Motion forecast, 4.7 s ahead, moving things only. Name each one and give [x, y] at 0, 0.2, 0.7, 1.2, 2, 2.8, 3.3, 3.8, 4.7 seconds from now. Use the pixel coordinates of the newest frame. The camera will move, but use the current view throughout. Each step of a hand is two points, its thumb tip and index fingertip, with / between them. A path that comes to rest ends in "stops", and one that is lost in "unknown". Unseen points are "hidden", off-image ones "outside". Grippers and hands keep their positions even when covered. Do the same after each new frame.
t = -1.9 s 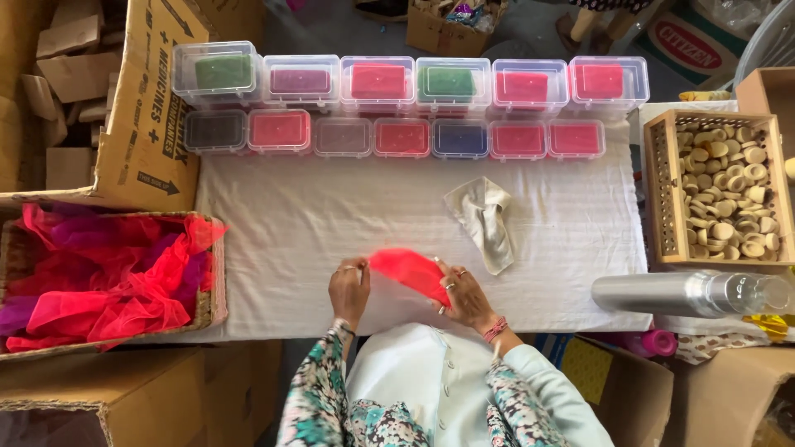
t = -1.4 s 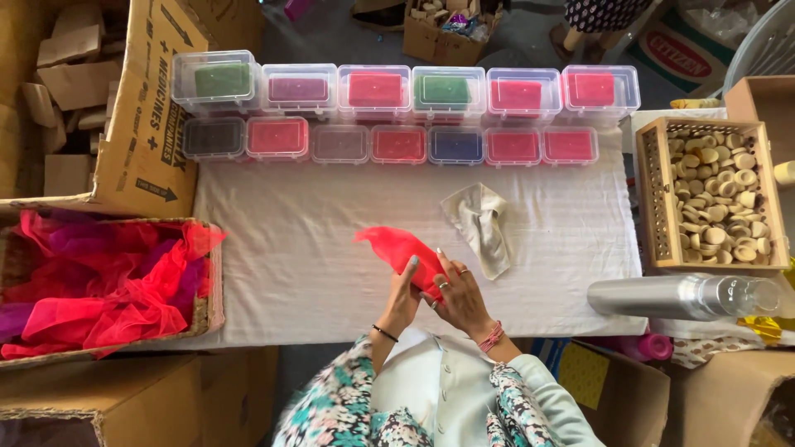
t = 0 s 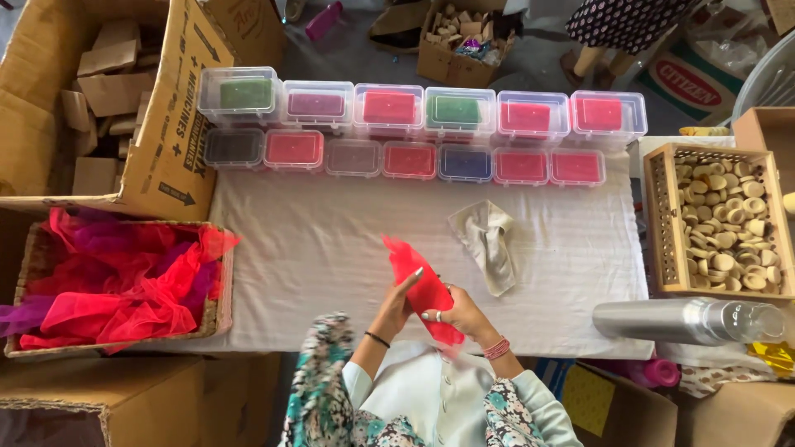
red fabric-wrapped block: [425, 291] [421, 297] [425, 295] [440, 305] [443, 294] [436, 303] [431, 289] [430, 291] [420, 316]
left hand: [419, 275]/[429, 270] [386, 255]/[397, 250] [412, 264]/[426, 260] [430, 299]/[433, 275] [460, 324]/[456, 290] [436, 287]/[442, 273] [422, 288]/[414, 274] [424, 285]/[411, 273] [412, 327]/[421, 296]
right hand: [424, 314]/[424, 296] [423, 322]/[425, 303] [425, 316]/[425, 297] [433, 310]/[430, 292] [457, 281]/[439, 277] [441, 297]/[432, 283] [439, 295]/[443, 268] [434, 299]/[435, 286] [439, 316]/[429, 300]

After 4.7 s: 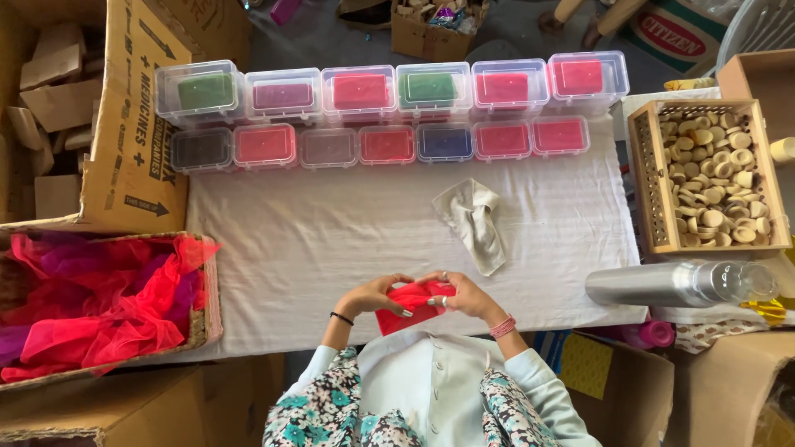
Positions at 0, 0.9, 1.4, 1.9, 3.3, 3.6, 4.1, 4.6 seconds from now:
red fabric-wrapped block: [412, 305] [407, 296] [417, 292] [420, 288] [420, 285] [423, 284] [419, 280] [417, 246]
left hand: [405, 317]/[412, 284] [400, 306]/[407, 275] [418, 298]/[414, 274] [424, 283]/[420, 277] [396, 268]/[403, 268] [406, 274]/[413, 272] [384, 270]/[382, 256] [390, 272]/[384, 264]
right hand: [431, 303]/[420, 288] [452, 281]/[436, 278] [443, 271]/[440, 259] [431, 279]/[423, 272] [422, 313]/[416, 282] [421, 306]/[417, 274] [421, 294]/[424, 270] [438, 238]/[428, 235]

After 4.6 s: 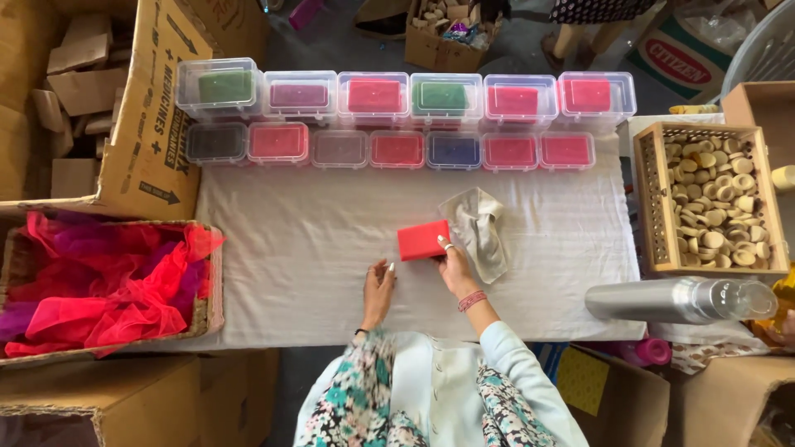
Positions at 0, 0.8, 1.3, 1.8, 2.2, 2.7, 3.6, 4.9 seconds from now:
clear plastic hinged box: hidden hidden hidden hidden outside outside outside [382, 255]
left hand: [393, 268]/[387, 260] [401, 255]/[403, 256] [403, 249]/[408, 257] [397, 252]/[407, 264] [376, 295]/[372, 295] [176, 429]/[166, 423] outside [354, 267]/[365, 262]
right hand: [443, 237]/[433, 234] [442, 248]/[428, 246] [446, 249]/[440, 246] [429, 260]/[426, 240] [429, 273]/[439, 245] [449, 261]/[461, 238] [436, 311]/[445, 293] [445, 267]/[448, 238]

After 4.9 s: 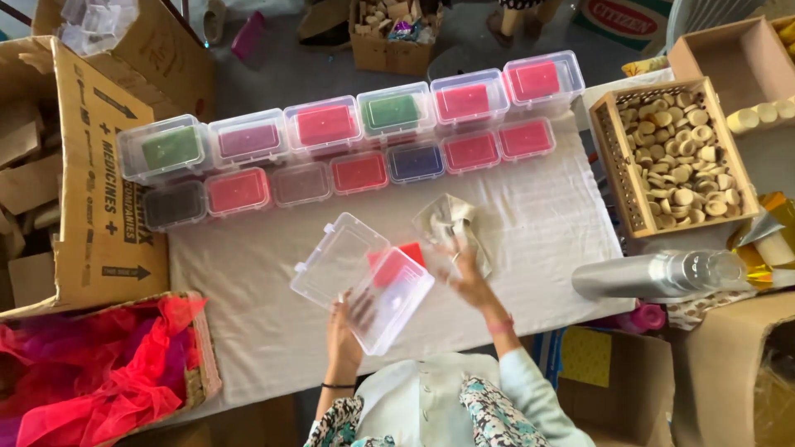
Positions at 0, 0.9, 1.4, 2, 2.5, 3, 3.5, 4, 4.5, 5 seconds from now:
off-white wiping cloth: [456, 232] [398, 292] [409, 296] [411, 302] [414, 279] [442, 264] [453, 282] [473, 268] [423, 267] [441, 267]
clear plastic hinged box: [366, 284] [391, 262] [401, 266] [397, 265] [424, 296] [424, 291] [413, 276] [418, 288] [410, 288] [418, 293]
left hand: [341, 301]/[352, 292] [358, 270]/[373, 269] [368, 274]/[384, 272] [366, 275]/[381, 275] [390, 286]/[408, 280] [392, 288]/[406, 278] [406, 298]/[385, 269] [384, 296]/[391, 283] [389, 295]/[399, 309] [398, 296]/[407, 309]
right hand: [432, 283]/[430, 252] [414, 309]/[394, 296] [410, 315]/[399, 303] [419, 307]/[420, 291] [436, 278]/[424, 254] [450, 272]/[442, 255] [452, 284]/[451, 270] [481, 251]/[484, 251] [428, 281]/[418, 252] [438, 274]/[430, 247]

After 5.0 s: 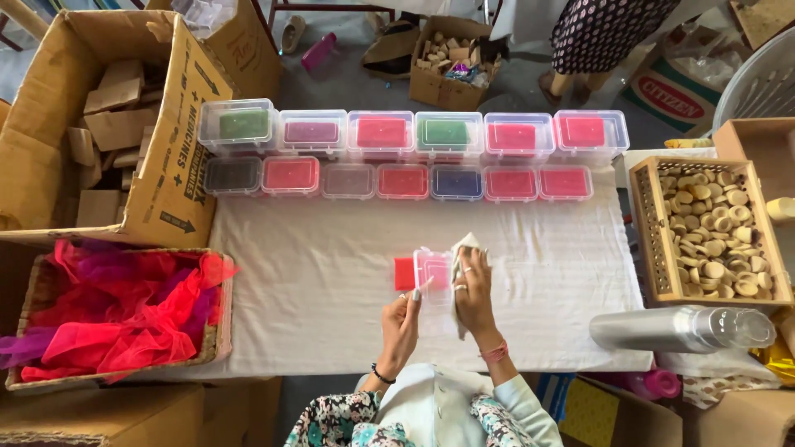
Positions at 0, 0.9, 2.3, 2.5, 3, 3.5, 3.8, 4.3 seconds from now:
off-white wiping cloth: [463, 269] [442, 258] [429, 267] [450, 253] [467, 249] [447, 283] [451, 299] [428, 287]
clear plastic hinged box: [437, 289] [424, 268] [436, 282] [418, 275] [427, 275] [428, 273] [422, 272] [417, 277]
left hand: [417, 292]/[422, 308] [391, 272]/[417, 265] [403, 285]/[421, 302] [391, 279]/[417, 284] [389, 279]/[408, 269] [375, 283]/[398, 269] [378, 287]/[393, 287] [396, 285]/[405, 270]
right hand: [458, 280]/[455, 252] [437, 300]/[434, 271] [431, 293]/[418, 271] [446, 276]/[440, 250] [466, 278]/[464, 254] [469, 285]/[456, 273] [477, 286]/[462, 278] [447, 300]/[448, 294]

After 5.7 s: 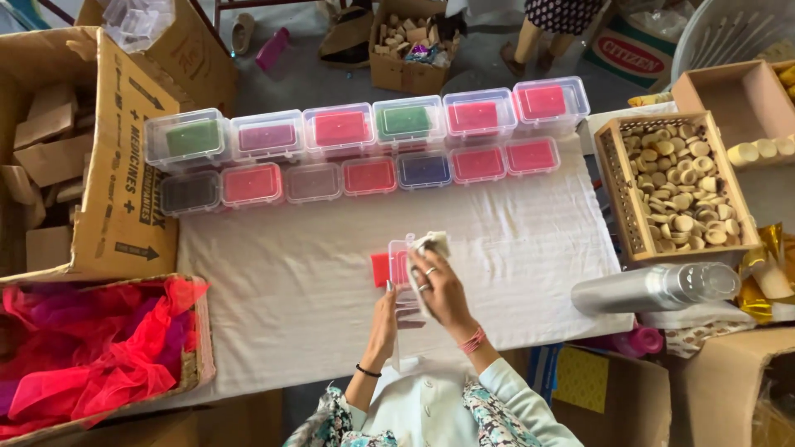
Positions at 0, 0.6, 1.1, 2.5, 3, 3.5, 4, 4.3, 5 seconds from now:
red fabric-wrapped block: [396, 267] [396, 267] [396, 267] [403, 272] [402, 293] stops
off-white wiping cloth: [425, 258] [413, 289] [499, 254] [500, 262] stops
clear plastic hinged box: [414, 296] [405, 288] [311, 294] [342, 318] [388, 280] stops
left hand: [388, 287]/[411, 287] [371, 290]/[390, 282] [270, 310]/[295, 290] [297, 321]/[326, 308] [342, 281]/[340, 272] [394, 296]/[387, 279] [385, 298]/[374, 283] [386, 292]/[387, 288] [368, 293]/[350, 286]
right hand: [419, 277]/[409, 255] [423, 294]/[414, 281] [473, 272]/[476, 258] [412, 280]/[405, 258] [419, 302]/[409, 278] [415, 305]/[403, 272] [414, 308]/[401, 282] [409, 303]/[404, 277] [419, 301]/[403, 281]

